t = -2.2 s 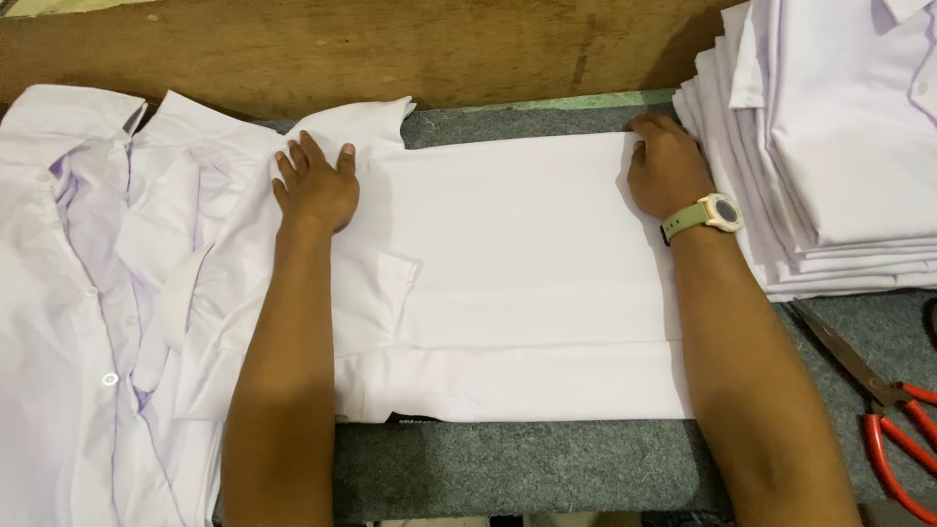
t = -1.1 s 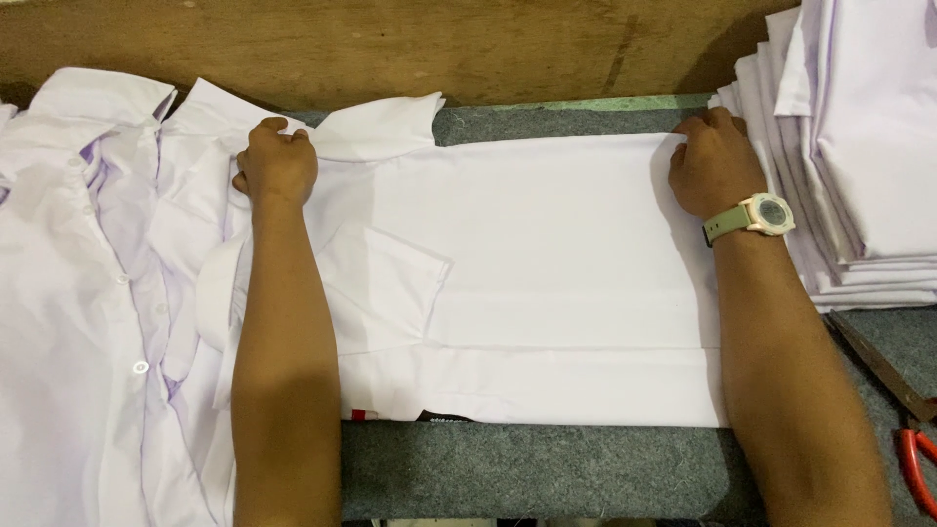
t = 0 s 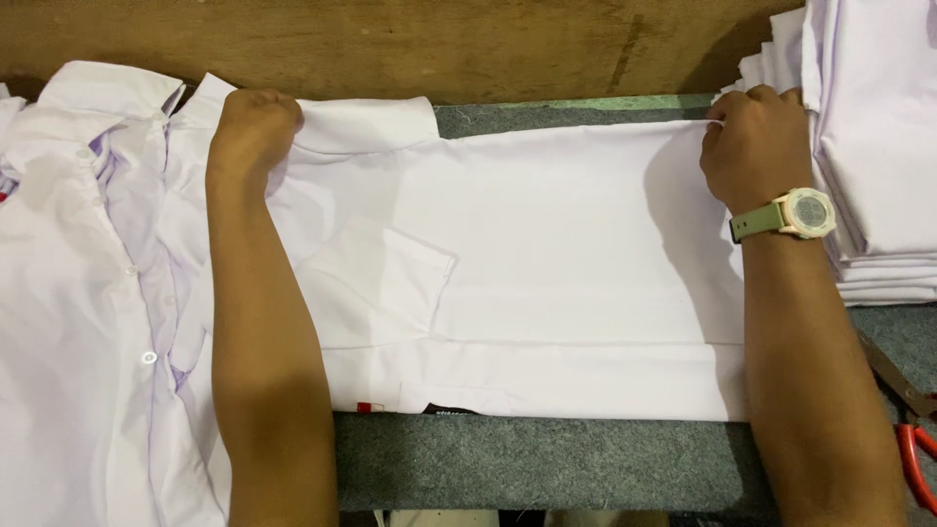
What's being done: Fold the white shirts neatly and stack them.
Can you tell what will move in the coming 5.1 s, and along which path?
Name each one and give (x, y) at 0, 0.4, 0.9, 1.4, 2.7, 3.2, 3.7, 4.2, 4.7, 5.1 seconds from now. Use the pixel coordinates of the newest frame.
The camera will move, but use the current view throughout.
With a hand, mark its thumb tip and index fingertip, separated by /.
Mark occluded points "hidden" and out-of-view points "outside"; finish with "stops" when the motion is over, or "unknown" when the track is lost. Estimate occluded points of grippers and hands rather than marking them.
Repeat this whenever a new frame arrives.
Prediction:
white short-sleeved shirt: (489, 269) (498, 270) (504, 302) (504, 301) (502, 300) (502, 298) (504, 295) (511, 296) stops
left hand: (286, 123)/(267, 123) (318, 125)/(271, 131) (282, 227)/(278, 219) (305, 205)/(293, 197) (321, 263)/(320, 242) (274, 239)/(300, 225) (282, 196)/(275, 183) (276, 213)/(275, 169) (284, 259)/(305, 253) (301, 254)/(309, 241)
right hand: (722, 123)/(713, 118) (729, 149)/(725, 148) (747, 228)/(738, 210) (735, 233)/(729, 224) (752, 216)/(742, 215) (689, 206)/(682, 201) (429, 292)/(414, 279) (433, 324)/(402, 291) (431, 331)/(409, 299) (428, 331)/(407, 300)

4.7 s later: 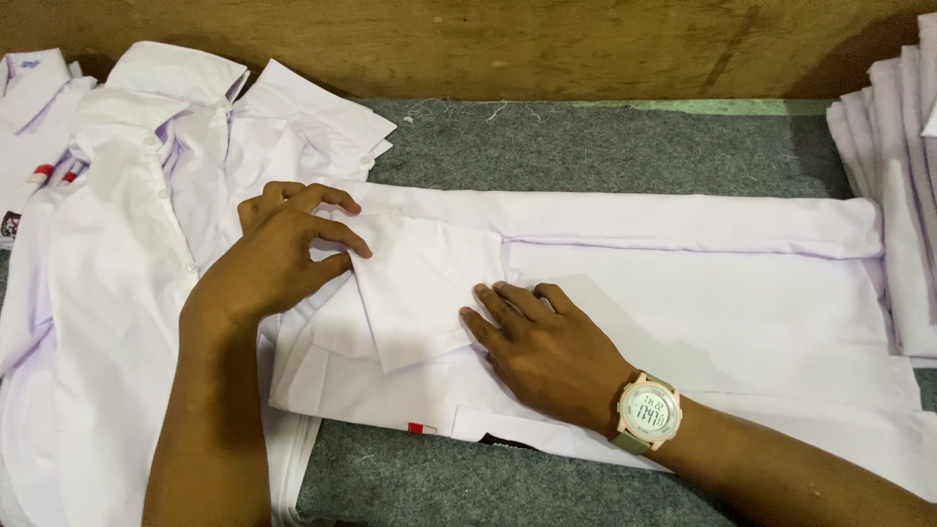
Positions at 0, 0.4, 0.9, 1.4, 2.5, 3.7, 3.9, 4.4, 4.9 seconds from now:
left hand: (345, 266)/(365, 260) (363, 262)/(370, 247) (384, 205)/(383, 202) (393, 222)/(407, 214) (374, 273)/(402, 235) (394, 189)/(385, 119) (380, 296)/(393, 281) (383, 308)/(389, 306) (391, 334)/(396, 327)

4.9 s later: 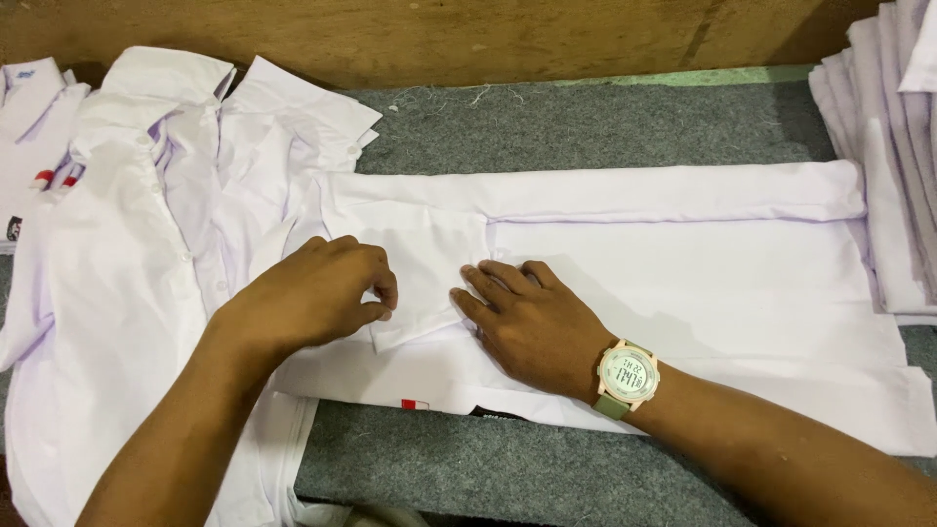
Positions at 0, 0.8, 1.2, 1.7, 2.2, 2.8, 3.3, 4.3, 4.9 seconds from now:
left hand: (378, 313)/(384, 307) (348, 180)/(344, 160) (336, 184)/(338, 154) (376, 234)/(379, 199) (382, 218)/(391, 211) (343, 101)/(373, 67) (405, 191)/(414, 184) (359, 160)/(352, 172) (327, 166)/(320, 181)
right hand: (479, 329)/(458, 296) (477, 331)/(461, 301) (472, 330)/(460, 307) (472, 333)/(457, 310) (473, 334)/(459, 311) (471, 340)/(460, 308) (472, 339)/(460, 307) (470, 339)/(459, 308) (466, 329)/(455, 315)

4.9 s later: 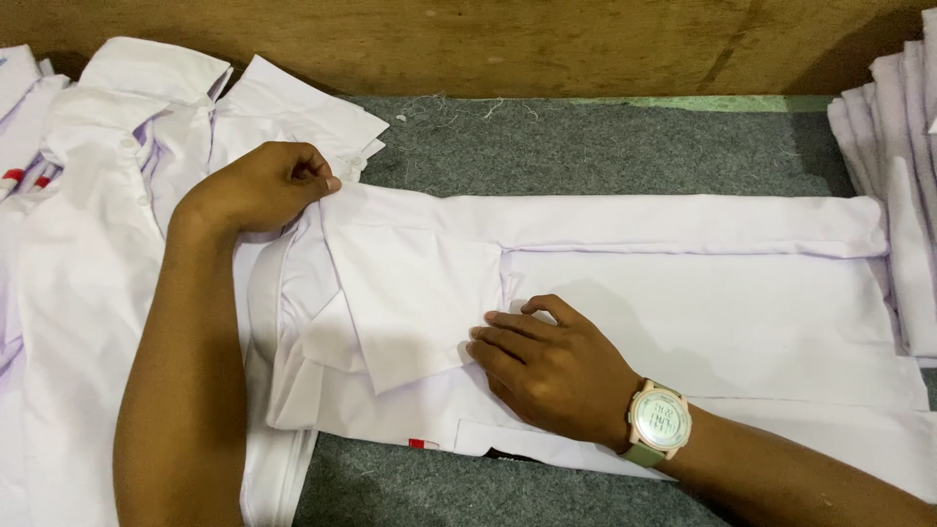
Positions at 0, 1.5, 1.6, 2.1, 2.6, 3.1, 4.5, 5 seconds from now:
left hand: (334, 181)/(326, 196) (340, 216)/(349, 172) (340, 195)/(336, 148) (424, 336)/(437, 329) (374, 199)/(352, 145) (326, 198)/(311, 205) (435, 400)/(446, 349) (677, 260)/(677, 242)
right hand: (484, 365)/(472, 349) (697, 192)/(749, 182) (721, 185)/(758, 172) (848, 246)/(824, 195) (867, 238)/(837, 202) (856, 240)/(835, 213) (723, 250)/(716, 242) (764, 235)/(763, 226)

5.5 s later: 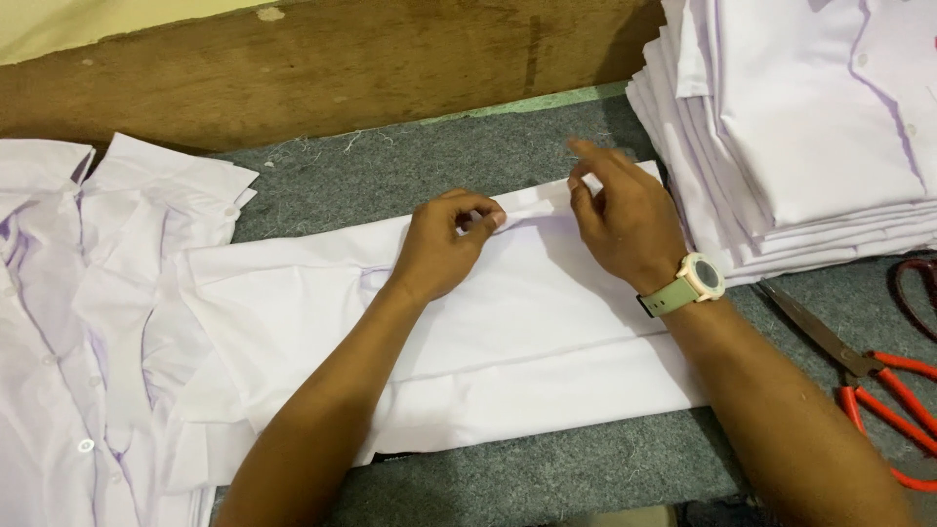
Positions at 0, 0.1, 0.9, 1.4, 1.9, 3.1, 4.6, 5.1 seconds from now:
left hand: (494, 219)/(503, 216) (489, 203)/(497, 200) (489, 222)/(491, 221) (473, 222)/(484, 219) (463, 220)/(475, 206) (436, 213)/(451, 206) (459, 238)/(473, 238) (474, 249)/(477, 232)
right hand: (582, 181)/(570, 154) (569, 203)/(555, 187) (585, 215)/(573, 188) (630, 191)/(625, 185) (665, 158)/(659, 139) (665, 158)/(664, 149) (663, 193)/(655, 180) (641, 220)/(646, 185)

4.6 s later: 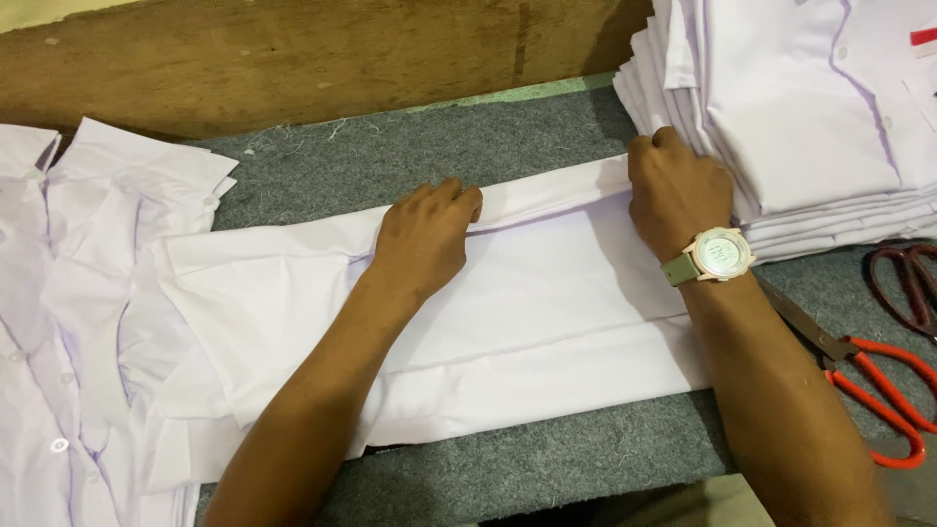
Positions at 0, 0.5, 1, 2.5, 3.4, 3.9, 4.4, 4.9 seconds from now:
left hand: (451, 226)/(465, 226) (466, 237)/(470, 219) (471, 244)/(473, 211) (351, 252)/(326, 229) (422, 270)/(420, 220) (459, 193)/(459, 210) (452, 200)/(462, 188) (450, 196)/(462, 190)
right hand: (652, 182)/(644, 169) (631, 209)/(636, 175) (548, 231)/(589, 188) (553, 229)/(576, 181) (551, 211)/(549, 200) (596, 158)/(587, 147) (600, 174)/(595, 158) (603, 172)/(595, 155)

